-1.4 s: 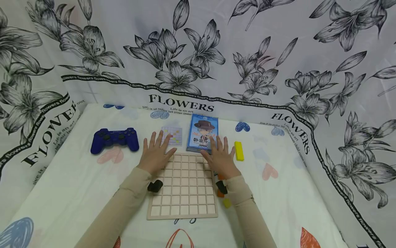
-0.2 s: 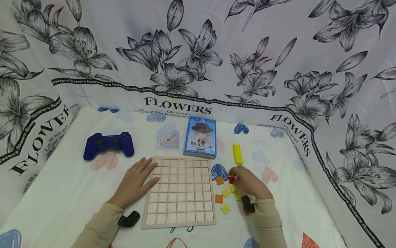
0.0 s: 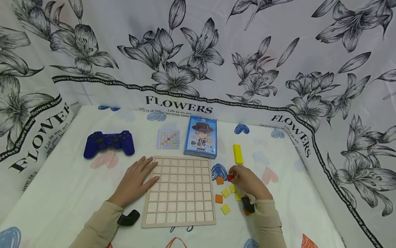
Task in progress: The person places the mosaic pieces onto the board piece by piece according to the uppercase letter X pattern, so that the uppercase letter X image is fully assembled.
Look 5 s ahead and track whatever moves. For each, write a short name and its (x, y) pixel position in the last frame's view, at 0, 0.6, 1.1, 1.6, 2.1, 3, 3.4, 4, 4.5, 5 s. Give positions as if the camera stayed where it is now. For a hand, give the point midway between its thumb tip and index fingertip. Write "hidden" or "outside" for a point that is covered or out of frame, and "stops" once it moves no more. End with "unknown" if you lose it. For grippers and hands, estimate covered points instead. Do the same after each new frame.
red square tile: (231, 178) (231, 176) (207, 163) (169, 169) (164, 169) stops
orange square tile: (247, 211) (247, 211) (247, 211) (247, 211) (247, 211) (247, 211) (247, 211) (247, 210) (247, 211) (233, 194)
right hand: (226, 179) (226, 178) (204, 168) (166, 172) (160, 172) (181, 174) (228, 190) (242, 213) (243, 214) (229, 201)

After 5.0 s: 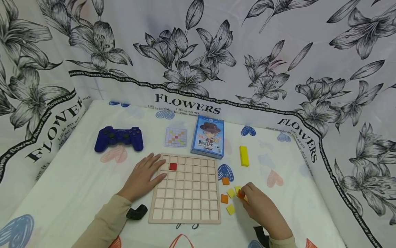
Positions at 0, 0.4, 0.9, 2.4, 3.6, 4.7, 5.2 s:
orange square tile: (241, 194) (217, 174) (206, 169) stops
orange square tile: (252, 201) (252, 201) (252, 201) (252, 201) hidden (252, 200) (247, 193)
right hand: (236, 201) (213, 179) (203, 173) (200, 174) (224, 182) (247, 204) (242, 195)

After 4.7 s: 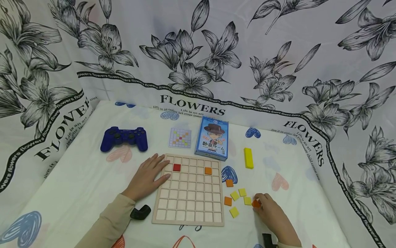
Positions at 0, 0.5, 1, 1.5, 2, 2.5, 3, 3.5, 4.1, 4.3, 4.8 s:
orange square tile: (256, 203) (251, 196) (225, 181) (196, 176) (185, 177) stops
yellow square tile: (247, 200) (247, 200) (247, 200) (247, 200) (247, 200) (247, 200) (247, 200) (247, 201) (247, 201) (248, 200) (239, 192)
right hand: (251, 207) (246, 197) (221, 187) (191, 180) (180, 180) (179, 179) (181, 179) (230, 188) (242, 204) (242, 204) (234, 197)

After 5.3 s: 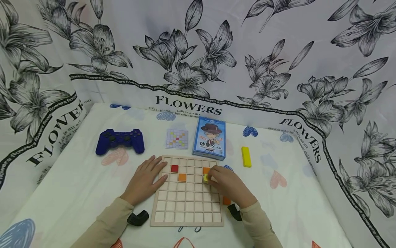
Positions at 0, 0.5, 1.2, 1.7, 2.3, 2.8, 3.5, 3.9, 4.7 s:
yellow square tile: (242, 191) (242, 191) (242, 191) (242, 191) (241, 192) (238, 187) (212, 181) (198, 183) (190, 186)
right hand: (204, 184) (195, 181) (195, 181) (230, 184) (237, 195) (235, 192) (209, 186) (195, 188) (186, 190)

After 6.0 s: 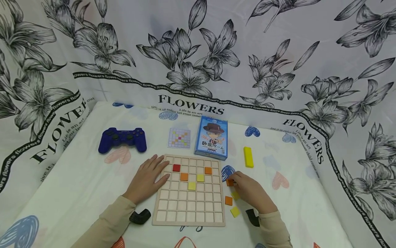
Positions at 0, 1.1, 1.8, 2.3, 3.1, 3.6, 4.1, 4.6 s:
orange square tile: (230, 183) (215, 181) (189, 192) (184, 195) stops
right hand: (227, 185) (211, 185) (185, 196) (179, 198) (178, 198) (202, 196) (230, 203) (231, 200)

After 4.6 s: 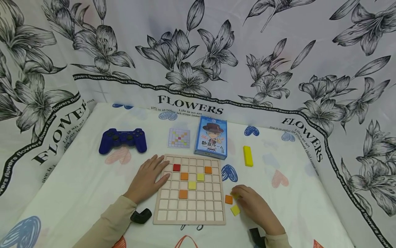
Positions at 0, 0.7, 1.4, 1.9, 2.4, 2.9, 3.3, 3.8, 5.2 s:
yellow square tile: (235, 195) (226, 193) (202, 196) (200, 195) (199, 195) (201, 194) (201, 194) (201, 194) hidden
orange square tile: (229, 200) (229, 200) (229, 200) (229, 200) (229, 200) (229, 200) (228, 199) (228, 200) (175, 202)
right hand: (231, 198) (222, 197) (198, 199) (196, 198) (197, 198) (227, 203) (226, 202) (224, 203) (170, 206)

